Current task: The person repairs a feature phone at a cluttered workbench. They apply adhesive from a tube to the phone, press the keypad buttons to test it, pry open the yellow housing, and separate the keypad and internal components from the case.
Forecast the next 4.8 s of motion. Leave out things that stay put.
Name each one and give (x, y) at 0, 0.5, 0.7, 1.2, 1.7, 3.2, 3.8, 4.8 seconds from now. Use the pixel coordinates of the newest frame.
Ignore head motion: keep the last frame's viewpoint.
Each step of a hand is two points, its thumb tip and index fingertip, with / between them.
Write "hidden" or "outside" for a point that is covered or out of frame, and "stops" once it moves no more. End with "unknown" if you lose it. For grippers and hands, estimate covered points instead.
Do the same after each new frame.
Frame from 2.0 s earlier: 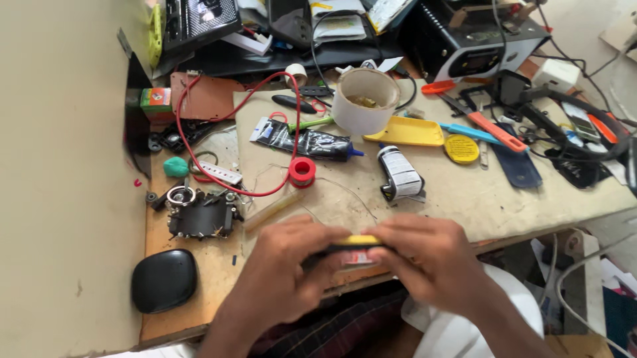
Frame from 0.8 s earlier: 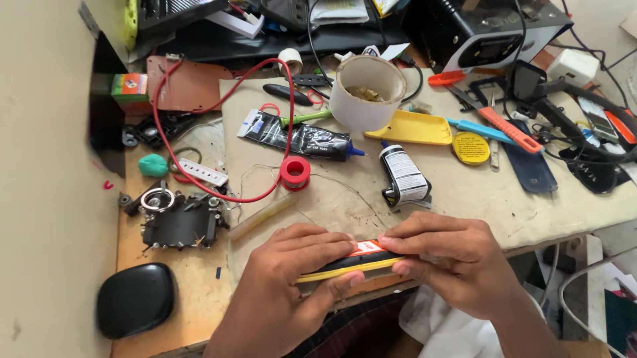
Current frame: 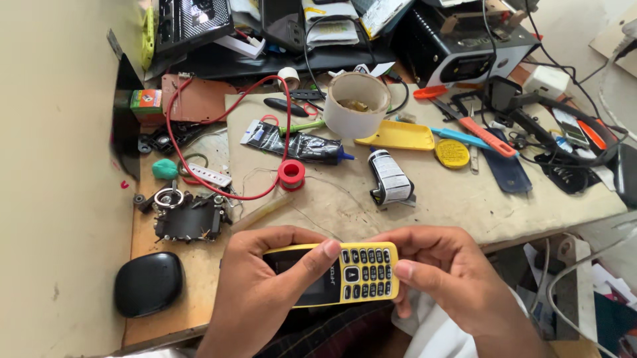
yellow feature phone: (331, 273) (331, 296) (330, 289) (338, 266) (332, 266) (329, 269) (335, 270) (352, 238)
left hand: (334, 250)/(333, 254) (344, 280)/(335, 269) (351, 276)/(346, 258) (338, 198)/(353, 198) (304, 177)/(349, 202) (304, 184)/(348, 208) (315, 186)/(358, 211) (326, 244)/(354, 235)
right hand: (399, 267)/(372, 249) (372, 302)/(348, 294) (371, 295)/(348, 288) (371, 292)/(344, 280) (356, 307)/(333, 298) (345, 297)/(327, 302) (357, 293)/(327, 286) (354, 279)/(337, 241)

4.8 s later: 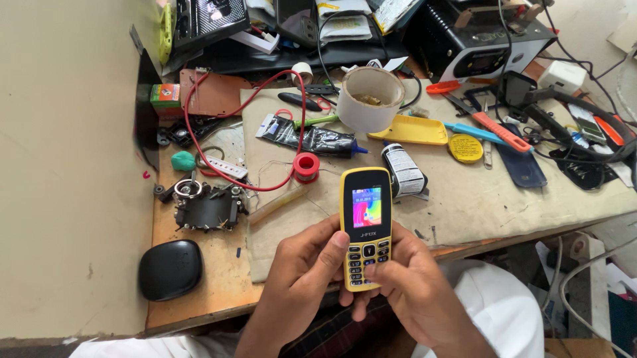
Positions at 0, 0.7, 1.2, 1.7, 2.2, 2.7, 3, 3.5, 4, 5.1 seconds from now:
left hand: (342, 234)/(369, 226) (346, 237)/(370, 225) (344, 236)/(370, 225) (346, 236)/(371, 225) (343, 233)/(361, 217) (344, 233)/(353, 212) (347, 237)/(353, 214) (347, 238)/(354, 216) (346, 238)/(351, 213) (348, 244)/(353, 219)
right hand: (369, 269)/(352, 233) (372, 263)/(354, 234) (386, 250)/(355, 234) (385, 250)/(353, 234) (380, 274)/(352, 233) (379, 280)/(354, 231) (379, 275)/(357, 231) (384, 285)/(360, 231) (384, 281)/(358, 243) (391, 284)/(363, 247)

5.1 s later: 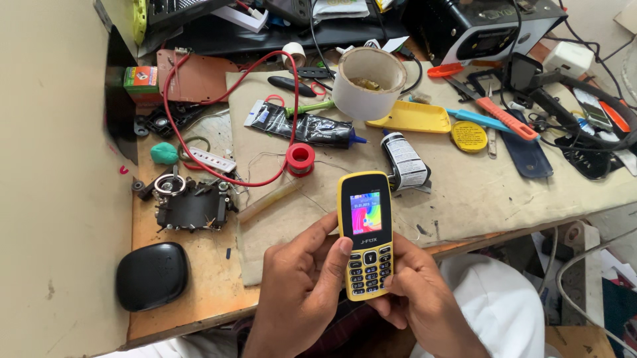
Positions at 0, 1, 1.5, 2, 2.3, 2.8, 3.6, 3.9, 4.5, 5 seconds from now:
yellow feature phone: (367, 235) (369, 238) (330, 239) (342, 261) (336, 257) (332, 255) (317, 210) (312, 172) (310, 178) (314, 179)
left hand: (348, 242)/(352, 214) (350, 250)/(352, 217) (331, 246)/(299, 183) (340, 266)/(343, 234) (342, 266)/(338, 224) (318, 291)/(305, 252) (263, 244)/(283, 230) (294, 211)/(301, 177) (298, 218)/(308, 185) (299, 220)/(304, 185)
right hand: (391, 280)/(362, 241) (385, 277)/(359, 243) (377, 265)/(393, 235) (369, 300)/(383, 260) (357, 287)/(361, 255) (368, 256)/(367, 222) (366, 229)/(361, 193) (335, 220)/(309, 172) (337, 223)/(310, 176) (339, 222)/(313, 181)

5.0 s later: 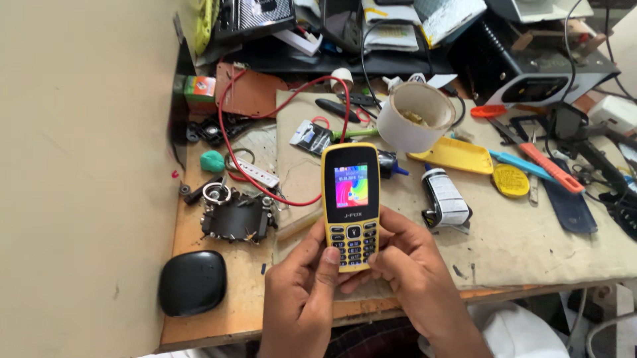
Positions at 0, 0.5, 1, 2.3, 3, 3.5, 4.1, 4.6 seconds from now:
yellow feature phone: (352, 208) (356, 210) (359, 211) (372, 233) (376, 247) (375, 252) (373, 257) (300, 234)
small flat metal pry tool: (463, 229) (463, 229) (463, 229) (463, 229) (463, 229) (463, 229) (463, 229) (447, 232)
left hand: (335, 248)/(342, 213) (334, 246)/(346, 214) (339, 247)/(348, 216) (347, 290)/(342, 217) (348, 290)/(354, 238) (348, 294)/(365, 248) (346, 294)/(361, 251) (328, 266)/(317, 208)
right hand: (372, 254)/(349, 208) (373, 249)/(352, 211) (376, 249)/(355, 209) (394, 247)/(389, 227) (390, 261)/(402, 198) (387, 262)/(403, 201) (383, 266)/(396, 195) (449, 239)/(454, 231)

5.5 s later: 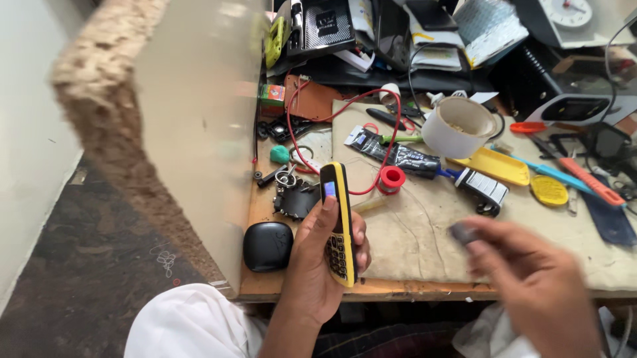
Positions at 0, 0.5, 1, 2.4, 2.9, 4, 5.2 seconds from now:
yellow feature phone: (337, 225) (344, 246) (350, 249) (339, 240) (338, 241) (345, 235) (353, 248)
small flat metal pry tool: (462, 235) (373, 259) (377, 264) (377, 285) (370, 294) (393, 291) (386, 284)
left hand: (324, 199)/(346, 225) (344, 242)/(356, 222) (347, 250)/(362, 225) (321, 214)/(346, 185) (321, 212)/(341, 216) (344, 215)/(334, 196) (348, 232)/(340, 195)
right hand: (476, 248)/(469, 222) (387, 271)/(380, 255) (382, 281)/(383, 264) (379, 302)/(373, 282) (372, 309)/(380, 298) (379, 304)/(391, 302) (383, 303)/(382, 297)

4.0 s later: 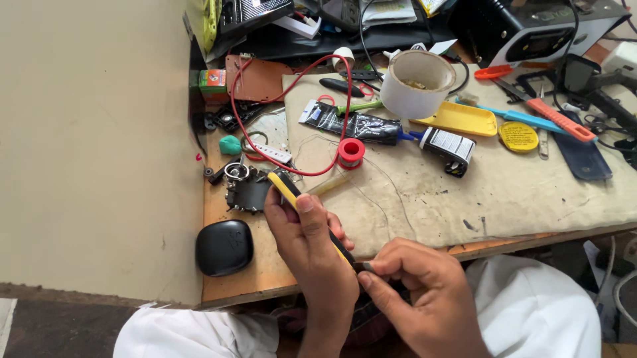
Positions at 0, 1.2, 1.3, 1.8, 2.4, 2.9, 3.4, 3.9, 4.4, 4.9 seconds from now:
yellow feature phone: (311, 217) (318, 229) (320, 229) (322, 227) (329, 212) (331, 210) (325, 216) (323, 211) (336, 219) (328, 214)
small flat metal pry tool: (363, 267) (353, 263) (353, 264) (355, 263) (366, 265) (366, 261) (355, 263) (360, 267) (376, 255) (365, 258)
left hand: (303, 197)/(295, 177) (307, 215)/(300, 175) (307, 216)/(300, 175) (315, 214)/(302, 173) (345, 214)/(308, 176) (348, 211)/(315, 176) (329, 223)/(312, 172) (345, 214)/(310, 179) (373, 211)/(316, 181) (345, 208)/(313, 177)
right hand: (357, 280)/(368, 277) (360, 279)/(359, 273) (360, 281)/(362, 278) (363, 279)/(362, 277) (370, 277)/(377, 277) (371, 271)/(375, 270) (362, 280)/(361, 281) (363, 275)/(367, 271) (372, 267)/(374, 262) (372, 270)/(370, 271)

